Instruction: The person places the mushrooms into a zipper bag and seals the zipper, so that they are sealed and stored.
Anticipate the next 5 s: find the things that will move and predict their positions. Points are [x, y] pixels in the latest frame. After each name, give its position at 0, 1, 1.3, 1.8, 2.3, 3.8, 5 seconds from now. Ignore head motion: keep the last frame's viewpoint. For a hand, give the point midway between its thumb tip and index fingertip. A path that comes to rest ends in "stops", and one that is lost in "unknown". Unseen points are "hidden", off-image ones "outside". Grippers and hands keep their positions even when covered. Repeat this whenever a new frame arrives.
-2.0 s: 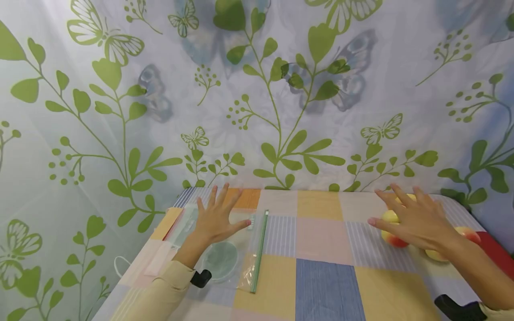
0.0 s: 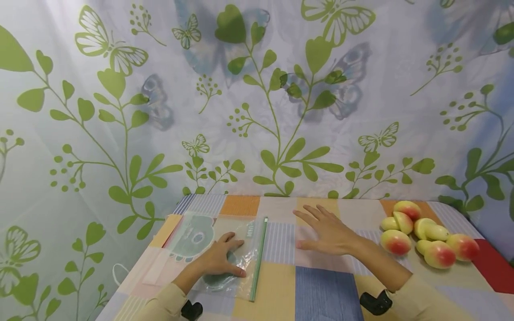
left hand: [248, 258] [246, 253] [247, 252] [254, 260] [253, 258] [247, 257] [237, 249]

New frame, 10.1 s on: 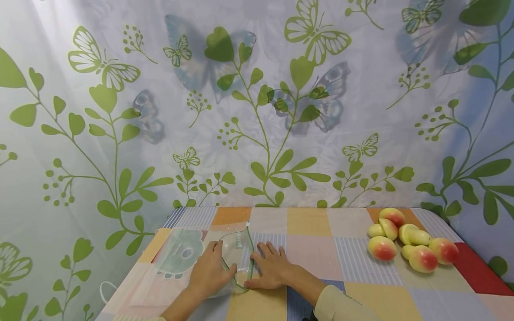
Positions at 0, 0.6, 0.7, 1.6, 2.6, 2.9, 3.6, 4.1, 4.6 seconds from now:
left hand: [231, 255] [232, 258] [231, 258] [230, 256] [233, 261] [231, 262] [234, 271] stops

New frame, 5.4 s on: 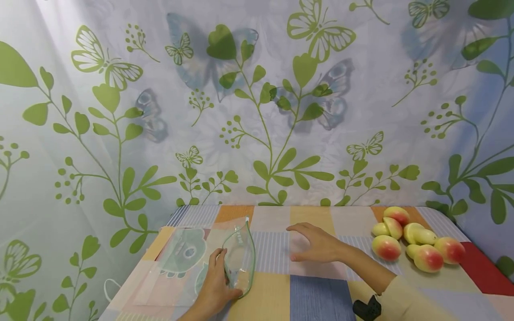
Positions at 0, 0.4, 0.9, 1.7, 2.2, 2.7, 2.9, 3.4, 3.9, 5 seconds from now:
yellow and red toy mushroom: [450, 251] [450, 251] [450, 251] [450, 251] [450, 251] [450, 251] [450, 250] [452, 250] hidden [429, 224]
right hand: [292, 244] [307, 242] [328, 237] [384, 223] [427, 225] [443, 236] [448, 240] [453, 245] unknown

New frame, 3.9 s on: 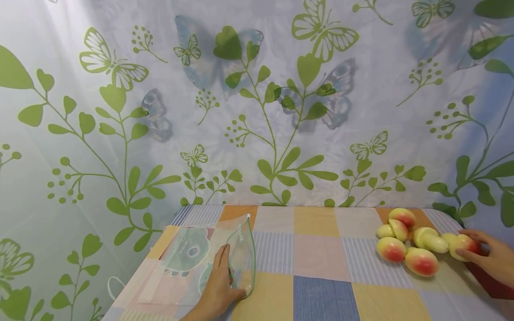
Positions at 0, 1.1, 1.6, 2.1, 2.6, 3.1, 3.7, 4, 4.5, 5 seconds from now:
yellow and red toy mushroom: hidden [435, 224] [412, 221] [384, 213] [369, 212] [351, 214] [318, 219] [302, 222] [287, 225] [265, 230]

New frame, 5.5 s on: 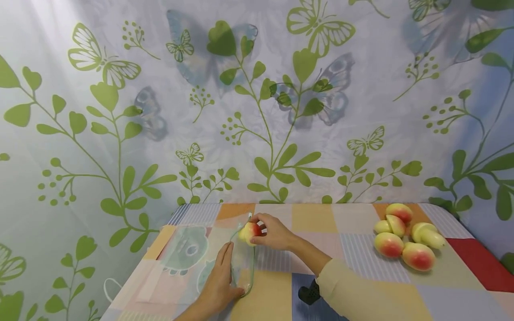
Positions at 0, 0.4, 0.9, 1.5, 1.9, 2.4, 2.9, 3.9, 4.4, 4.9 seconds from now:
yellow and red toy mushroom: [251, 234] [249, 238] [246, 241] [246, 241] [244, 240] [234, 242] stops
right hand: [252, 233] [253, 237] [250, 241] [249, 241] [248, 241] [247, 241] [256, 236] [286, 225] [304, 221] [318, 218]

